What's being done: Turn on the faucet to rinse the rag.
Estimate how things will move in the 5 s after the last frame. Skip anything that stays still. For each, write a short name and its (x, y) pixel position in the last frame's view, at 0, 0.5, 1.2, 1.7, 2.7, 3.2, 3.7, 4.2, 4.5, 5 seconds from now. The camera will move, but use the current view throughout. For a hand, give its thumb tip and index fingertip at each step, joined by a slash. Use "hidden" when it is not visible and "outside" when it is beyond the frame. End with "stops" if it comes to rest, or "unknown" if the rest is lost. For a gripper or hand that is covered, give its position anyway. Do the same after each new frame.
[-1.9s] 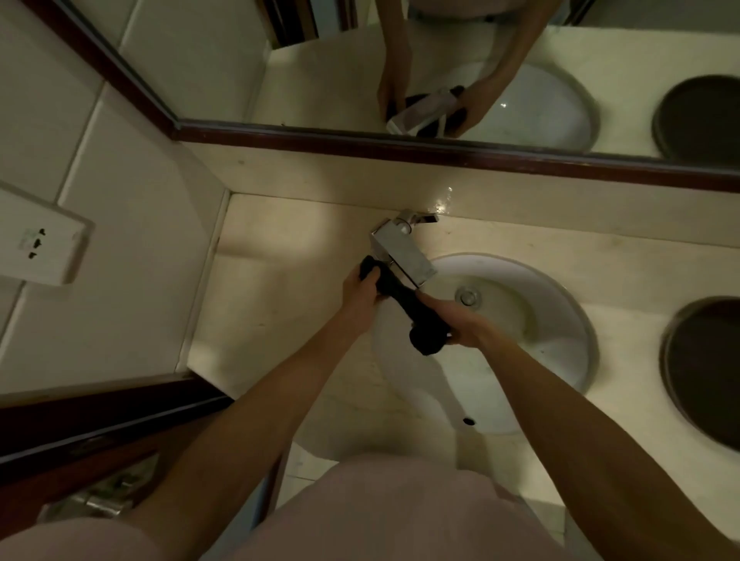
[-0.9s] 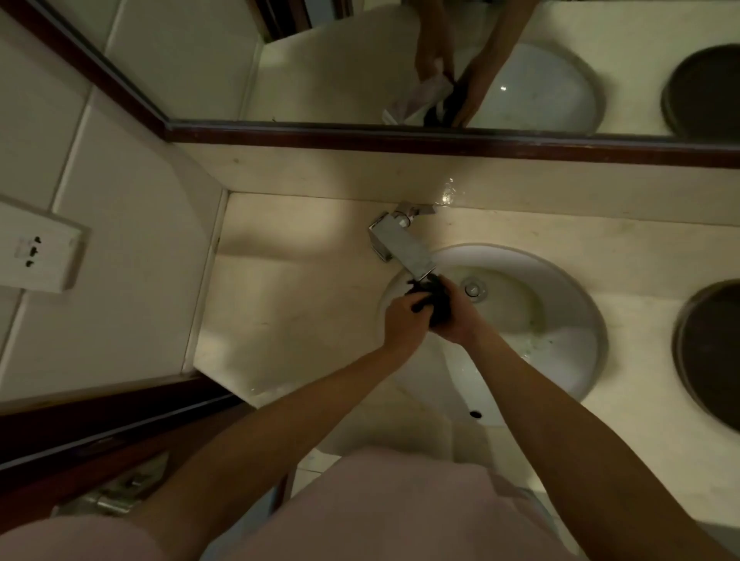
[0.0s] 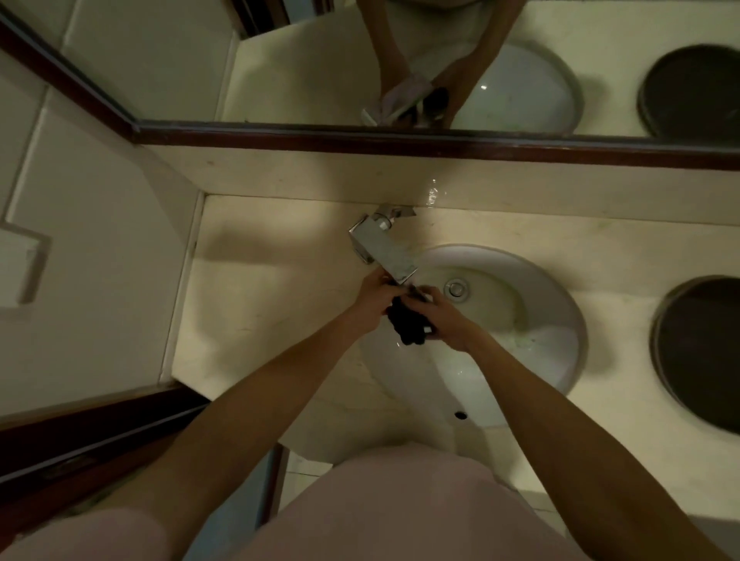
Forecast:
dark green rag: (407, 319) (404, 310) (413, 302) (407, 300) (413, 306) (405, 305) (419, 288) (433, 284) (435, 270) (421, 313)
left hand: (408, 293)/(407, 277) (397, 307)/(397, 293) (408, 274)/(400, 276) (405, 276)/(405, 293) (392, 295)/(400, 290) (384, 289)/(384, 288) (410, 300)/(403, 294) (442, 319)/(427, 315) (414, 331)/(401, 328) (416, 291)/(433, 307)
right hand: (401, 299)/(408, 297) (405, 278)/(394, 300) (421, 276)/(416, 288) (417, 268)/(403, 287) (411, 289)/(411, 306) (424, 291)/(424, 282) (430, 276)/(425, 270) (448, 259)/(445, 240) (475, 227)/(473, 212) (440, 302)/(438, 290)

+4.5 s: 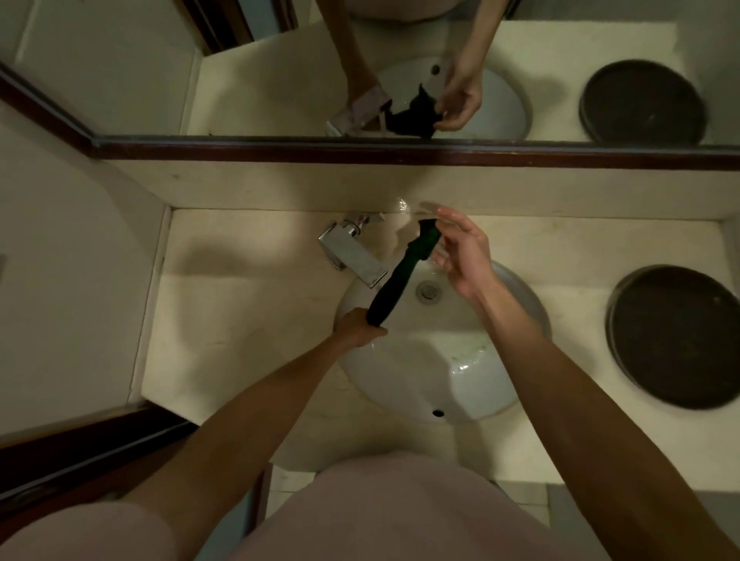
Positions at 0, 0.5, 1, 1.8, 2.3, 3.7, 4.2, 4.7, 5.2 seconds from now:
dark green rag: (404, 272) (393, 314) (387, 305) (391, 286) (386, 305) (385, 298) (380, 303) (375, 305) (385, 303)
left hand: (388, 333)/(376, 331) (388, 294)/(404, 309) (396, 302)/(391, 299) (365, 275)/(369, 276) (379, 282)/(382, 304) (380, 276)/(381, 284) (374, 282)/(378, 289) (370, 279)/(374, 290) (383, 276)/(380, 283)
right hand: (437, 229)/(435, 214) (411, 303)/(408, 292) (392, 289)/(382, 317) (391, 269)/(391, 272) (388, 279)/(382, 294) (387, 273)/(386, 285) (386, 282)/(378, 291) (382, 279)/(378, 292) (392, 278)/(388, 290)

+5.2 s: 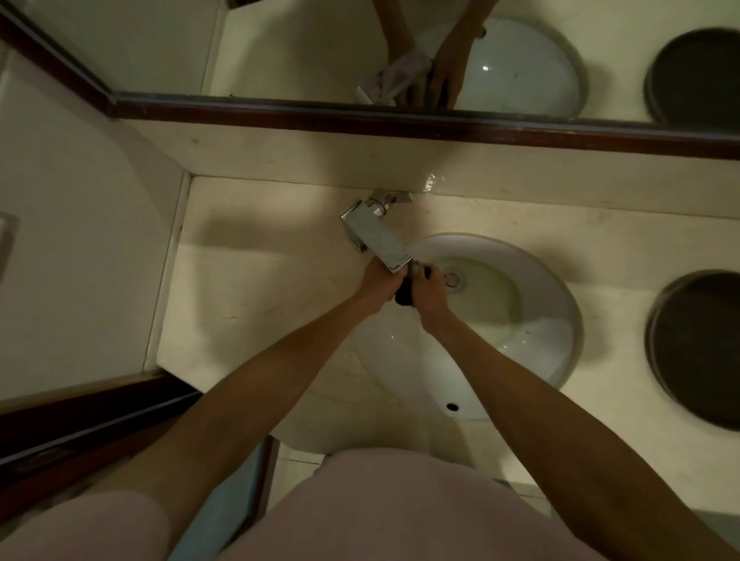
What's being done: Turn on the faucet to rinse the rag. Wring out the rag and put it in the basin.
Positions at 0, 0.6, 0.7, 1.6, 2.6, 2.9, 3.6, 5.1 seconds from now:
dark green rag: (406, 290) (393, 298) (391, 296) (405, 292) (442, 298) (482, 299) (472, 335) (458, 310)
chrome faucet lever: (376, 236) (376, 236) (376, 236) (376, 236) (360, 219) (362, 225) stops
left hand: (407, 261)/(403, 269) (390, 269)/(395, 282) (385, 270)/(392, 280) (392, 287)/(378, 300) (435, 242)/(419, 232) (490, 344)/(475, 279) (453, 336)/(457, 316) (439, 312)/(441, 292)
right hand: (416, 265)/(410, 277) (408, 266)/(396, 280) (407, 267)/(395, 280) (404, 263)/(409, 282) (434, 283)/(442, 280) (483, 287)/(481, 282) (487, 356)/(474, 346) (458, 343)/(451, 321)

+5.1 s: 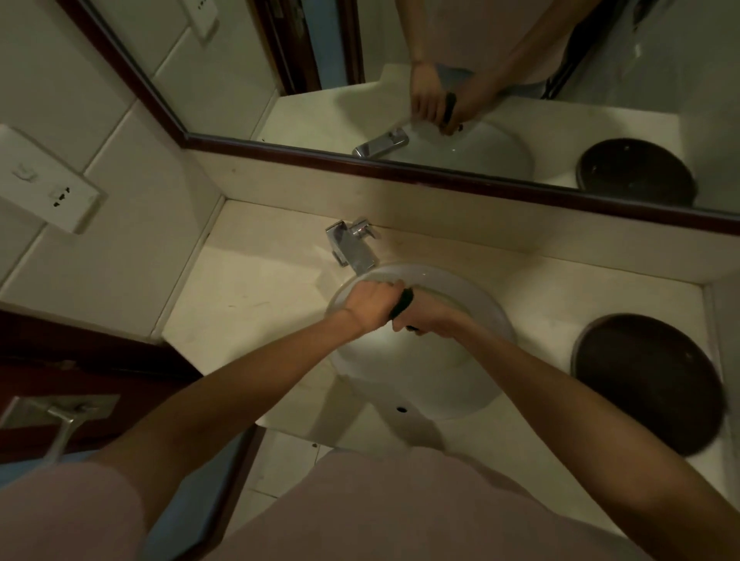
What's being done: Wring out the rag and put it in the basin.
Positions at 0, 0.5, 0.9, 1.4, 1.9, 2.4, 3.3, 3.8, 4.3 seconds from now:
dark green rag: (402, 305) (406, 279) (407, 292) (411, 280) (413, 277) (413, 280) (413, 292) (450, 324) (526, 385)
left hand: (387, 306)/(391, 290) (396, 305)/(395, 298) (399, 318)/(388, 310) (387, 300)/(398, 260) (400, 281)/(400, 271) (400, 291)/(402, 285) (409, 311)/(403, 292) (445, 319)/(443, 307) (515, 374)/(527, 363)
right hand: (398, 330)/(398, 316) (414, 291)/(407, 253) (413, 297)/(407, 267) (407, 308)/(415, 295) (415, 297)/(417, 298) (417, 279)/(416, 247) (429, 303)/(428, 276) (447, 340)/(459, 308) (519, 397)/(536, 381)

